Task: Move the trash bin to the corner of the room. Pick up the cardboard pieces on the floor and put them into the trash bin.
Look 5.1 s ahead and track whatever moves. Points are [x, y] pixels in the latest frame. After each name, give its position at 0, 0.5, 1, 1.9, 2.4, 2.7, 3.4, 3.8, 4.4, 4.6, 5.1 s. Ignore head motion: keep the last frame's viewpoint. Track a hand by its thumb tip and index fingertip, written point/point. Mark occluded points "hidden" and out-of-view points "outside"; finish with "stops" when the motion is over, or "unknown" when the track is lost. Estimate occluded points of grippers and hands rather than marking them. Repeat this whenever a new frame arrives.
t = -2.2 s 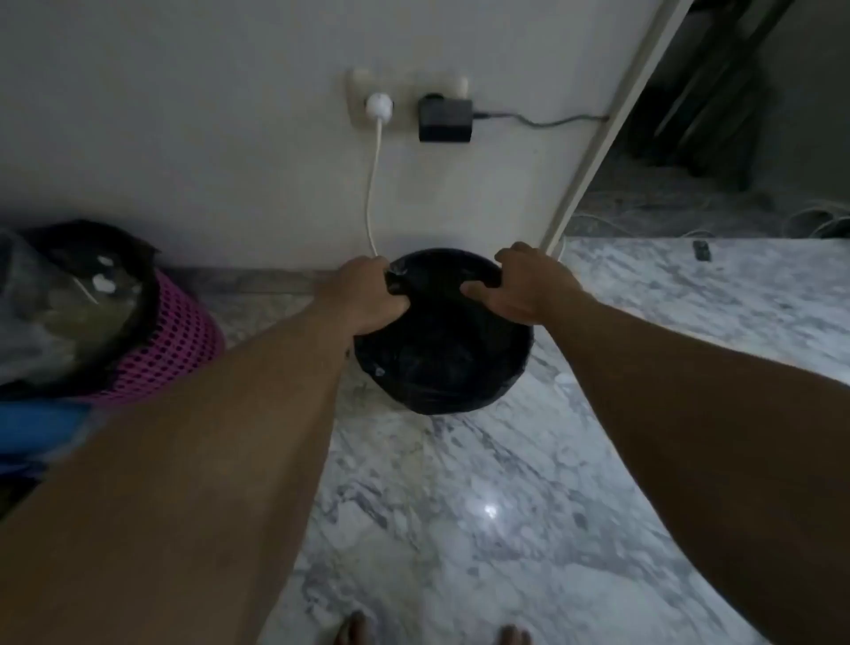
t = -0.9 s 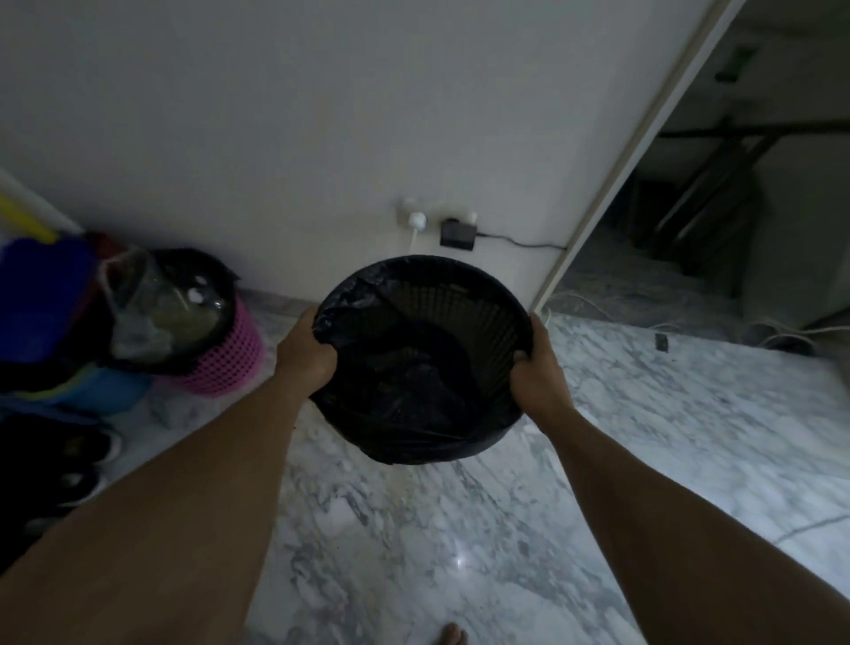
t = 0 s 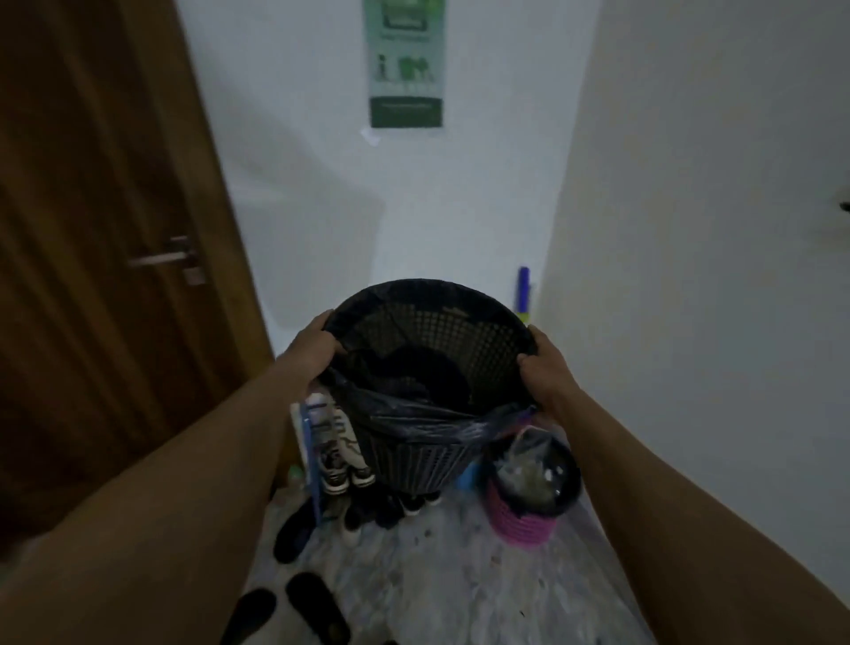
black mesh trash bin with liner: [428, 379] outside hidden hidden hidden hidden hidden hidden hidden hidden hidden
left hand: [338, 352]/[356, 317] outside unknown
right hand: [526, 364]/[512, 341] [56, 435]/[64, 395] unknown

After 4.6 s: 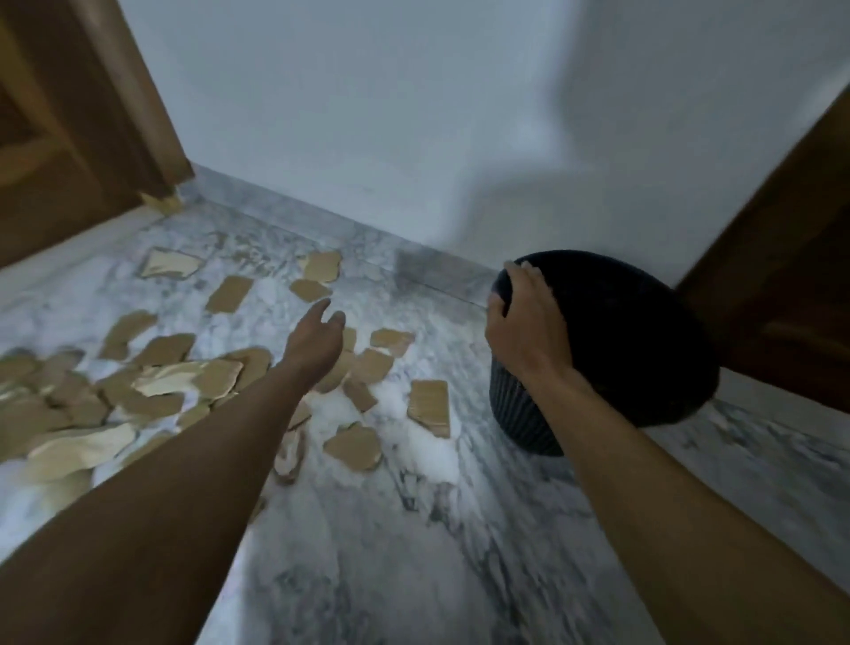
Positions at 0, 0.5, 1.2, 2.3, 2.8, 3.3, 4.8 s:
bunch of torn cardboard pieces: hidden [317, 376] [236, 409] [199, 475] [262, 414] [510, 250] hidden
left hand: [338, 310]/[327, 298] [273, 384]/[233, 355] [197, 420]/[146, 415] [151, 460]/[124, 458] [223, 367]/[194, 365] [496, 170]/[449, 161] [191, 541]/[137, 532]
right hand: [496, 293]/[511, 263] [375, 392]/[417, 366] [252, 369]/[279, 351] [175, 429]/[182, 403] [267, 348]/[281, 316] [556, 160]/[574, 114] [297, 454]/[324, 398]

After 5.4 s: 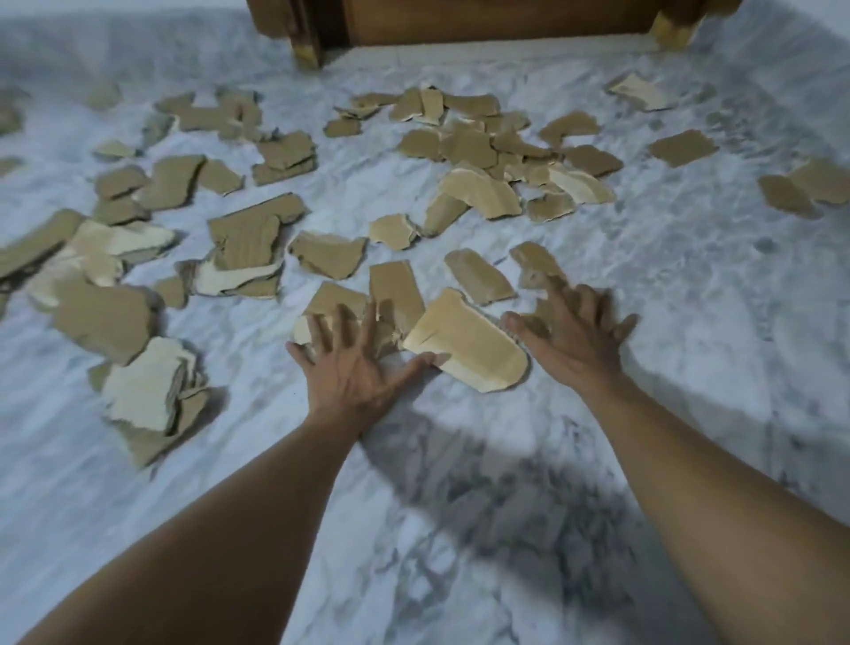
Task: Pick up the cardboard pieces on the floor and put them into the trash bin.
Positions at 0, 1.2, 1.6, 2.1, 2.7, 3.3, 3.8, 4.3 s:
bunch of torn cardboard pieces: [445, 332] [397, 360] [402, 352] [410, 343] [505, 299] outside hidden outside
left hand: [430, 352]/[372, 296] [378, 331]/[328, 307] [404, 331]/[369, 319] [395, 335]/[389, 311] [500, 255]/[501, 252] outside unknown
right hand: [509, 311]/[541, 278] [403, 327]/[418, 288] [421, 319]/[422, 304] [428, 311]/[437, 295] [538, 248]/[550, 262] outside unknown

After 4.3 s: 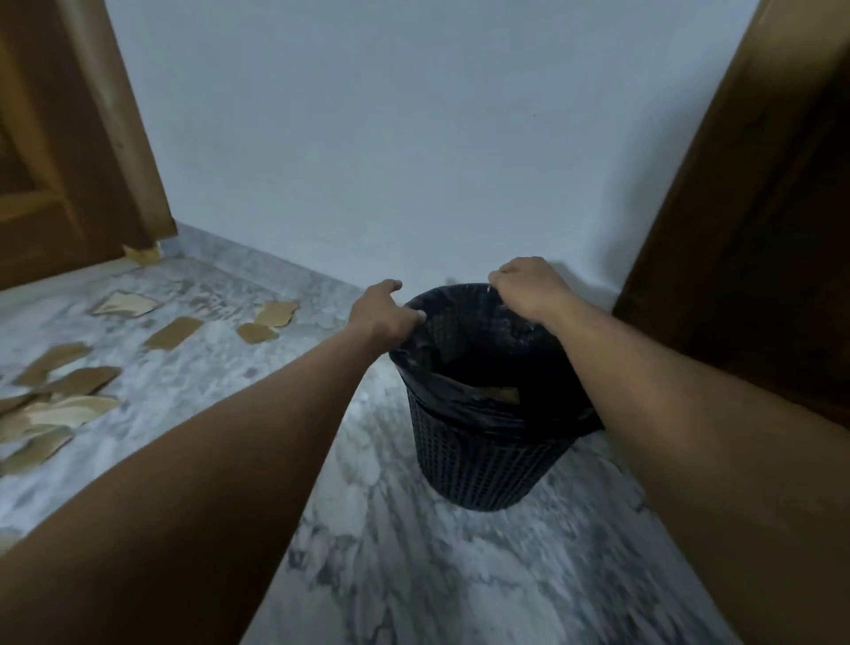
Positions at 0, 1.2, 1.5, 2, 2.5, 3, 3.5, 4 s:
black mesh trash bin with liner: [491, 396] [319, 351] [309, 354] stops
bunch of torn cardboard pieces: hidden hidden hidden outside outside [27, 398] [25, 396] [11, 401]
left hand: [423, 313]/[398, 285] [206, 321]/[221, 299] [208, 323]/[206, 309] [36, 332]/[42, 337] outside [50, 397]/[23, 385] [43, 390]/[14, 393] [13, 385]/outside
right hand: [500, 277]/[505, 297] [408, 300]/[408, 296] [376, 302]/[393, 294] [174, 274]/[204, 250] [125, 332]/[162, 316] [212, 315]/[258, 307] [132, 312]/[175, 299] [60, 347]/[70, 347]

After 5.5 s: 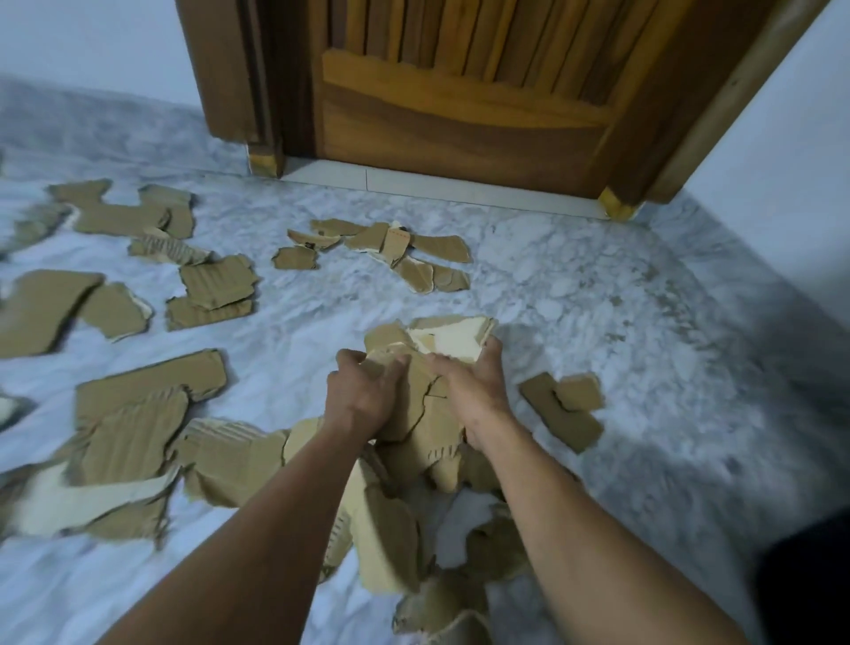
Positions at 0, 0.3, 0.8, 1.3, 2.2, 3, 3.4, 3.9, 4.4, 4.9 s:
bunch of torn cardboard pieces: [425, 392] [541, 373] outside outside hidden hidden hidden hidden hidden hidden
bunch of torn cardboard pieces: hidden hidden hidden hidden [462, 463] [403, 470] [378, 471] [331, 481] [368, 485] [634, 434]
left hand: [401, 352]/[361, 357] [525, 317]/[475, 312] outside outside [471, 560]/[402, 459] [423, 506]/[357, 420] [377, 507]/[321, 427] [329, 510]/[262, 470] [370, 492]/[313, 465] [661, 429]/[583, 375]
right hand: [431, 356]/[477, 333] [566, 323]/[664, 280] outside outside [542, 419]/[569, 376] [428, 478]/[486, 430] [382, 560]/[444, 426] [347, 468]/[411, 446] [391, 464]/[420, 452] [675, 395]/[689, 357]

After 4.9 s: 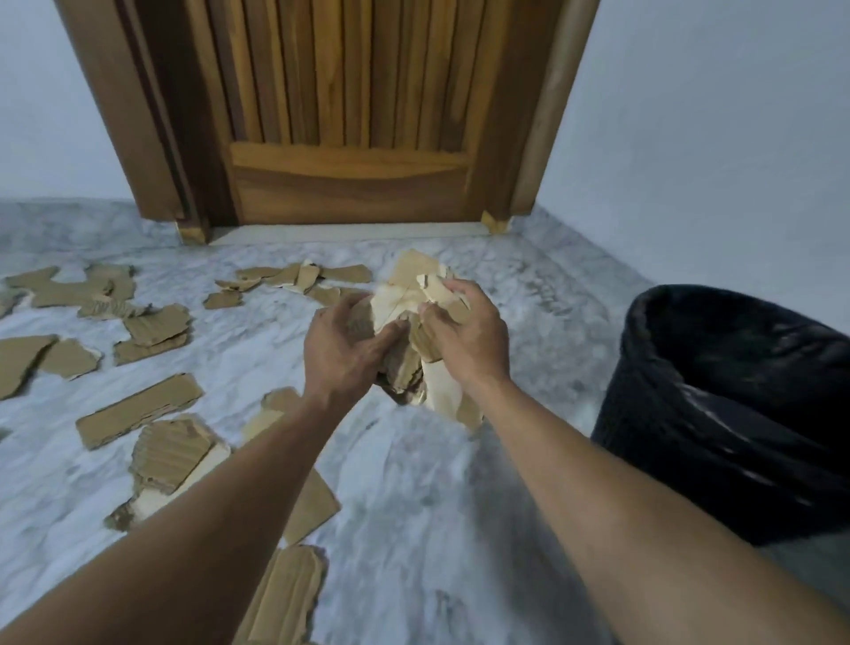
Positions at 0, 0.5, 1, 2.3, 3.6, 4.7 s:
bunch of torn cardboard pieces: [418, 332] [824, 269] [799, 430] hidden hidden hidden
bunch of torn cardboard pieces: hidden hidden hidden [120, 497] [117, 464] [835, 271]
left hand: [411, 316]/[377, 301] [825, 253]/[739, 228] [713, 276]/[685, 263] [18, 567]/outside [67, 465]/[61, 444] [829, 206]/[815, 190]
right hand: [426, 301]/[439, 282] [841, 222]/outside [830, 271]/[809, 276] [124, 560]/[181, 463] [117, 440]/[148, 404] outside

